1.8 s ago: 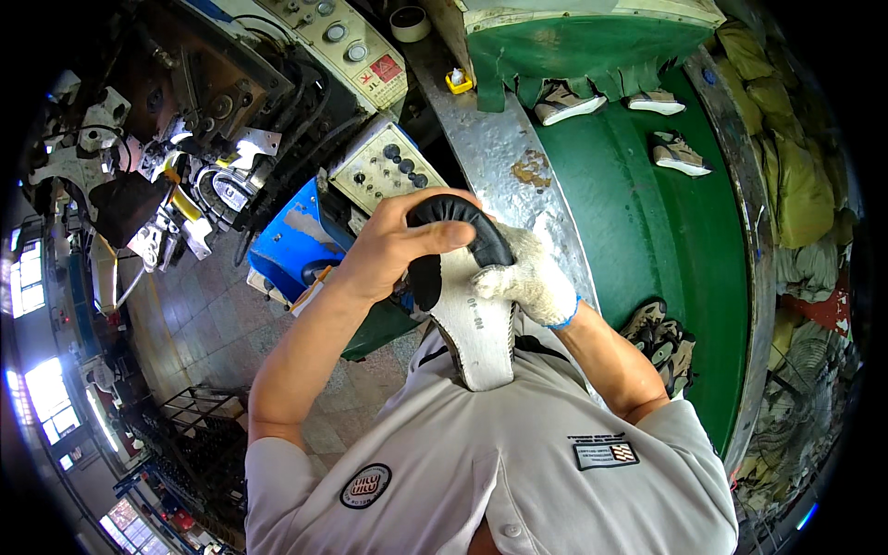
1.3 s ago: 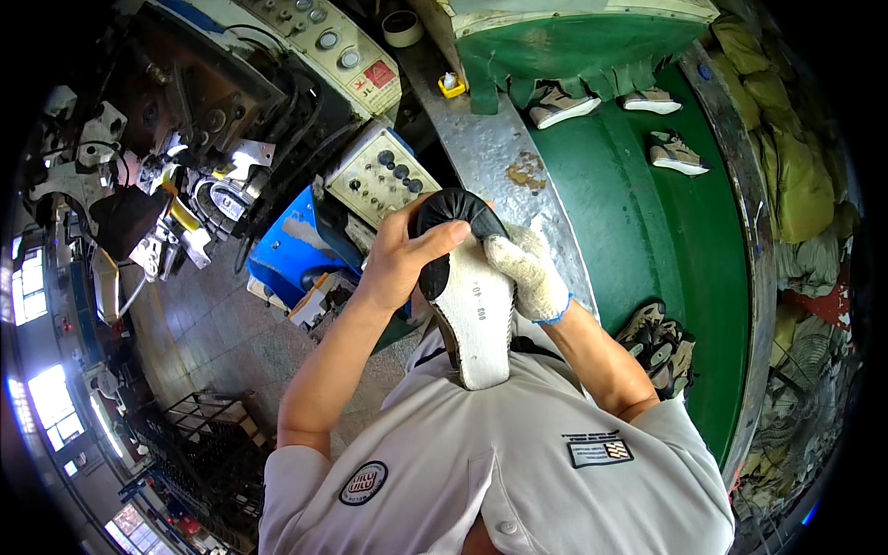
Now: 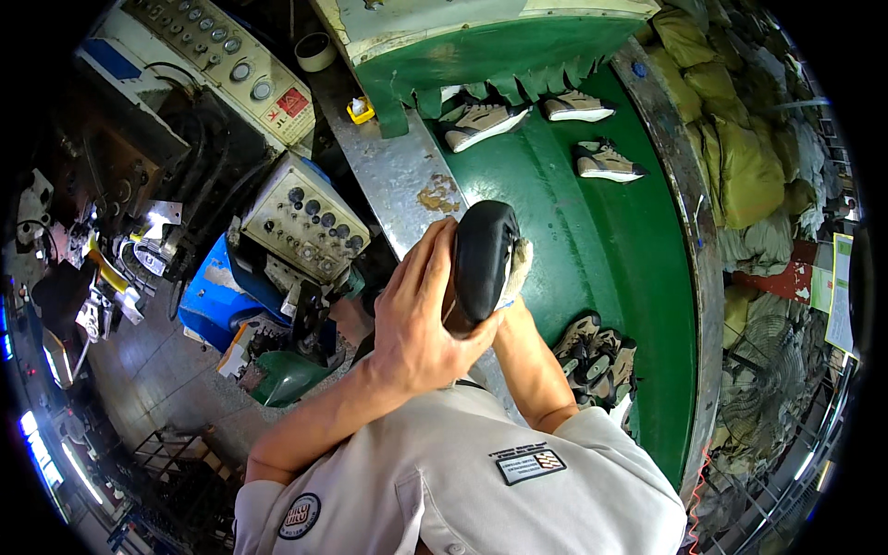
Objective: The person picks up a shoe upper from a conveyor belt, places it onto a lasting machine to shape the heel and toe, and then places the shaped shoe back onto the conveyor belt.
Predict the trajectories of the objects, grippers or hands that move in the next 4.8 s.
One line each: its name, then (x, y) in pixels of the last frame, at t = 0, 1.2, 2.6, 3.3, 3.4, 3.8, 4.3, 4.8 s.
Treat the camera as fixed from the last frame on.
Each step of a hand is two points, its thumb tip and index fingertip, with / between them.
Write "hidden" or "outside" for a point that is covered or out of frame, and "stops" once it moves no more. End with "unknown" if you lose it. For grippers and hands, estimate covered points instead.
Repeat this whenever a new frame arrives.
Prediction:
tan and black shoe on a last: (483, 266) hidden (544, 316) (544, 316) (544, 316) (544, 316) (544, 316) hidden
tan and black shoe on a last: hidden (261, 327) (372, 324) (588, 329) (588, 329) (588, 329) (588, 329) hidden
tan and black shoe on a last: (608, 162) (608, 162) (608, 162) (608, 162) (608, 162) (613, 181) (511, 195) (230, 290)
left hand: (487, 309)/(453, 225) (269, 356)/(259, 351) (379, 255)/(394, 256) (432, 268)/(426, 273) (416, 269)/(411, 274) (397, 293)/(395, 298) (370, 226)/(374, 222) (207, 265)/(212, 266)
right hand: (509, 246)/(466, 224) (436, 269)/(449, 251) (381, 292)/(386, 240) (570, 277)/(578, 286) (576, 253)/(580, 263) (601, 166)/(605, 192) (535, 219)/(502, 200) (251, 259)/(250, 240)

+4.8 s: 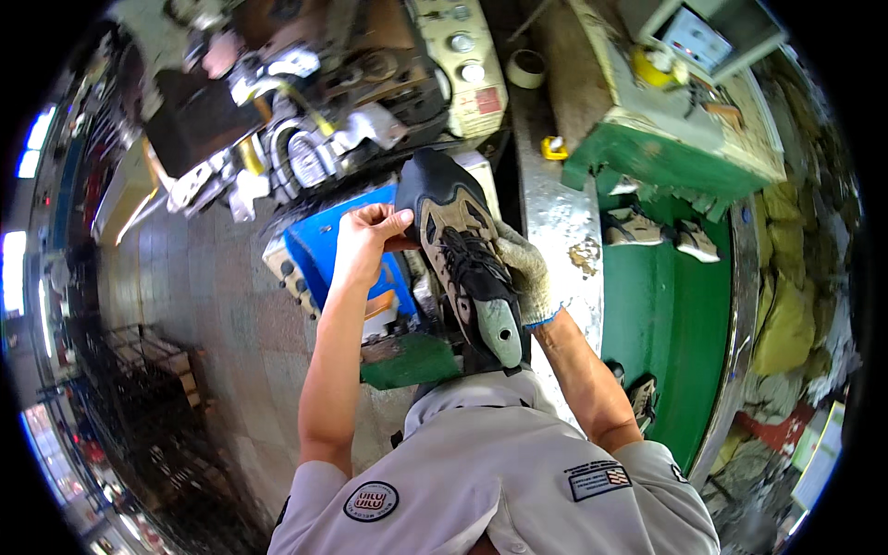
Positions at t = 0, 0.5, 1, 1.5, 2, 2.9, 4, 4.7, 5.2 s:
tan and black shoe on a last: (462, 257) (328, 230) (309, 209) (308, 207) (305, 208) (304, 233) (304, 233) (294, 212) hidden
tan and black shoe on a last: (634, 228) (634, 228) (634, 228) (634, 228) (634, 228) (634, 228) (636, 247) (475, 250) (344, 242)
left hand: (410, 211)/(409, 215) (301, 228)/(295, 215) (297, 220)/(311, 211) (306, 220)/(330, 213) (307, 218)/(331, 213) (304, 262)/(292, 239) (297, 250)/(282, 265) (322, 253)/(300, 234) (300, 208)/(305, 207)
right hand: (501, 241)/(475, 216) (372, 211)/(363, 198) (347, 199)/(339, 193) (350, 197)/(342, 195) (355, 194)/(347, 199) (485, 230)/(481, 222) (633, 238)/(632, 243) (508, 253)/(483, 245) (373, 222)/(362, 206)

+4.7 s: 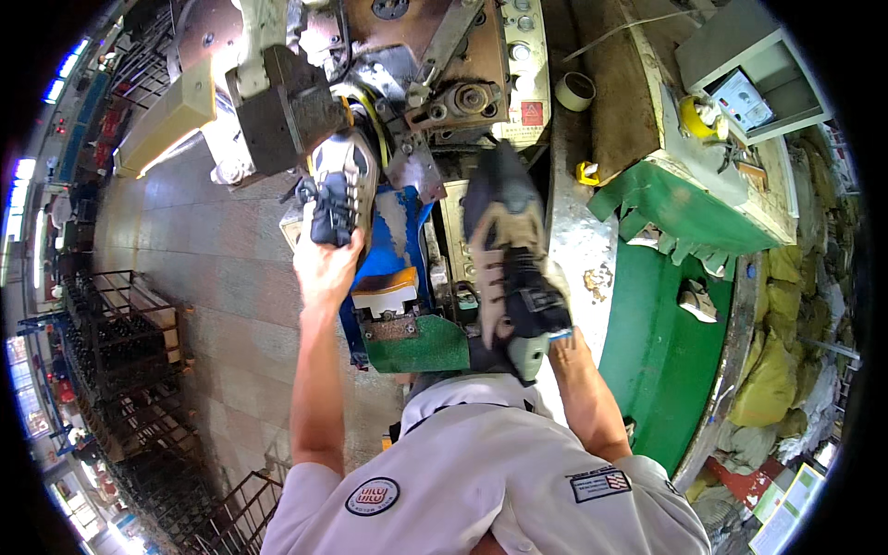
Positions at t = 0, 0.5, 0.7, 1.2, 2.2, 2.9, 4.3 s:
tan and black shoe on a last: (340, 187) hidden hidden hidden hidden hidden (325, 327)
tan and black shoe on a last: (511, 261) (378, 226) (363, 200) (351, 191) (360, 187) (358, 191) (360, 208)
left hand: (357, 235)/(337, 211) (344, 185)/(347, 184) (327, 169)/(326, 161) (329, 180)/(319, 167) (342, 199)/(367, 191) (350, 203)/(363, 188) (309, 351)/(311, 337)
right hand: (541, 269)/(516, 256) (422, 214)/(409, 196) (404, 186)/(398, 165) (390, 178)/(385, 165) (397, 182)/(386, 183) (388, 185)/(387, 185) (500, 273)/(489, 255)

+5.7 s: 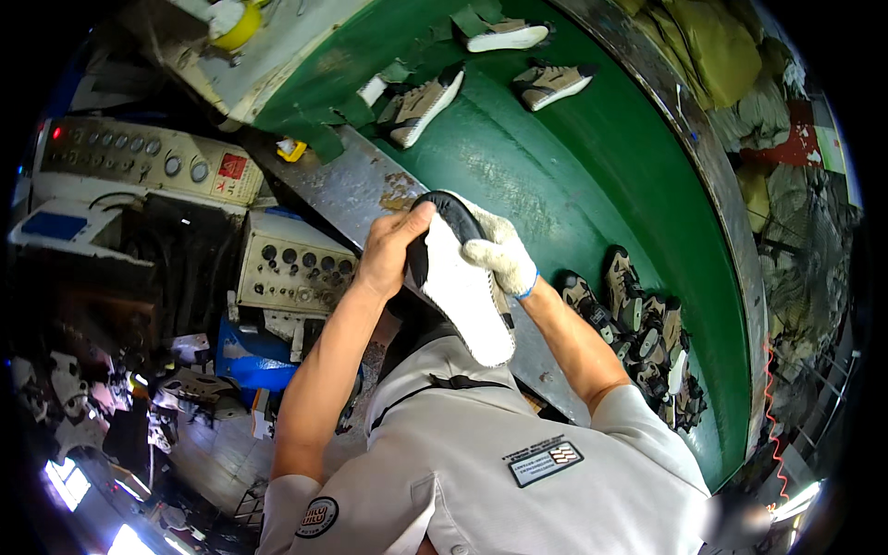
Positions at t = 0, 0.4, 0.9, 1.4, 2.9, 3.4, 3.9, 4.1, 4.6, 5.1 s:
tan and black shoe on a last: (461, 277) (560, 243) (560, 243) (560, 243) (560, 243) (560, 243) hidden hidden hidden hidden
tan and black shoe on a last: (194, 393) (194, 393) (194, 393) (194, 393) (194, 393) (194, 393) (194, 393) (194, 393) (264, 426) (247, 515)
tan and black shoe on a last: (555, 86) (555, 86) (543, 99) (270, 317) (197, 388) (193, 395) stops
left hand: (419, 208)/(436, 224) (405, 268)/(410, 274) (372, 314)/(381, 316) (225, 307)/(239, 288) (209, 388)/(213, 371) (206, 393)/(211, 378) (272, 387)/(265, 384) (339, 370)/(324, 368) (309, 375)/(297, 365) (265, 486)/(262, 458)
right hand: (467, 248)/(445, 201) (522, 153)/(545, 157) (540, 107)/(534, 107) (303, 281)/(290, 280) (201, 360)/(203, 362) (198, 364)/(203, 367) (229, 329)/(234, 317) (280, 305)/(286, 293) (267, 328)/(273, 312) (236, 432)/(231, 395)

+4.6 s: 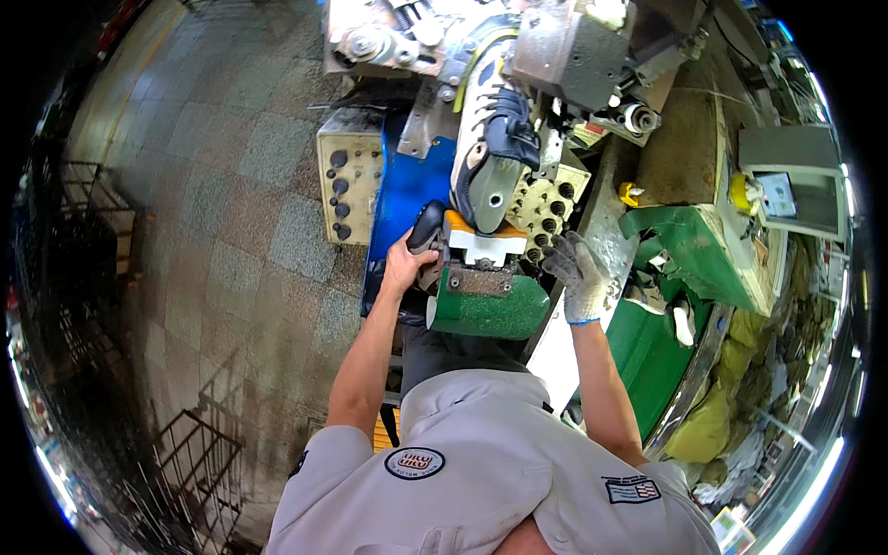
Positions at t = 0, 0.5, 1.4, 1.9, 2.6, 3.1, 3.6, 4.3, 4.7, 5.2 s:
tan and black shoe on a last: (426, 239) (371, 286) (612, 381) (596, 414) stops
tan and black shoe on a last: (644, 294) (644, 294) (644, 294) (643, 310) (641, 270) (533, 179) (510, 121) (507, 123) (507, 128) (514, 125)
left hand: (441, 255)/(431, 229) (359, 289)/(362, 245) (602, 332)/(593, 317) (552, 329)/(546, 319) (614, 198)/(606, 193) (473, 122)/(462, 113) (456, 108)/(458, 105) (449, 118)/(474, 135) (459, 129)/(480, 137) (472, 141)/(488, 142)
right hand: (589, 251)/(578, 240) (574, 275)/(563, 231) (640, 361)/(638, 354) (636, 306)/(629, 317) (639, 272)/(619, 253) (564, 182)/(549, 156) (527, 133)/(518, 116) (525, 136)/(510, 123) (524, 135)/(508, 127) (531, 135)/(514, 137)

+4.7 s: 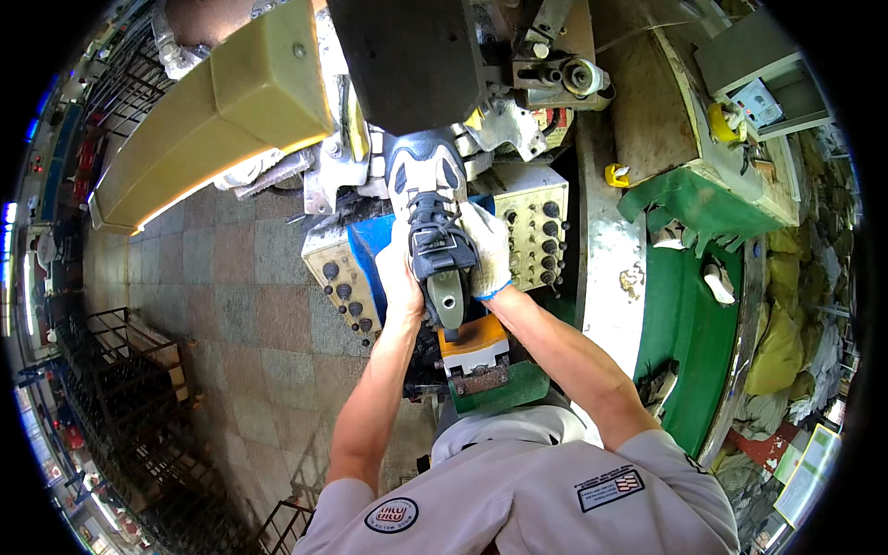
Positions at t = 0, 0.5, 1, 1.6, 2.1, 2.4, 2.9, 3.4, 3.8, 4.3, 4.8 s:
tan and black shoe on a last: (415, 315) (415, 315) (415, 315) (424, 340) (514, 392) (610, 374) (641, 367) (651, 362) stops
tan and black shoe on a last: (669, 236) (669, 236) (669, 236) (669, 236) (669, 236) (669, 236) (669, 236) (671, 246) (677, 268) (567, 290) (449, 228)
left hand: (402, 229)/(427, 222) (418, 237)/(435, 226) (403, 328)/(391, 322) (424, 360)/(411, 355) (502, 399)/(505, 378) (632, 303)/(631, 303) (649, 338)/(634, 327) (589, 359)/(579, 356) (575, 329)/(571, 325) (515, 240)/(507, 241) (382, 225)/(366, 201)
right hand: (463, 207)/(447, 203) (469, 204)/(457, 209) (561, 248)/(539, 239) (584, 292)/(567, 276) (603, 342)/(544, 308) (679, 355)/(649, 315) (682, 335)/(667, 331) (661, 237)/(664, 263) (670, 288)/(656, 269) (588, 276)/(564, 259) (486, 211)/(473, 183)

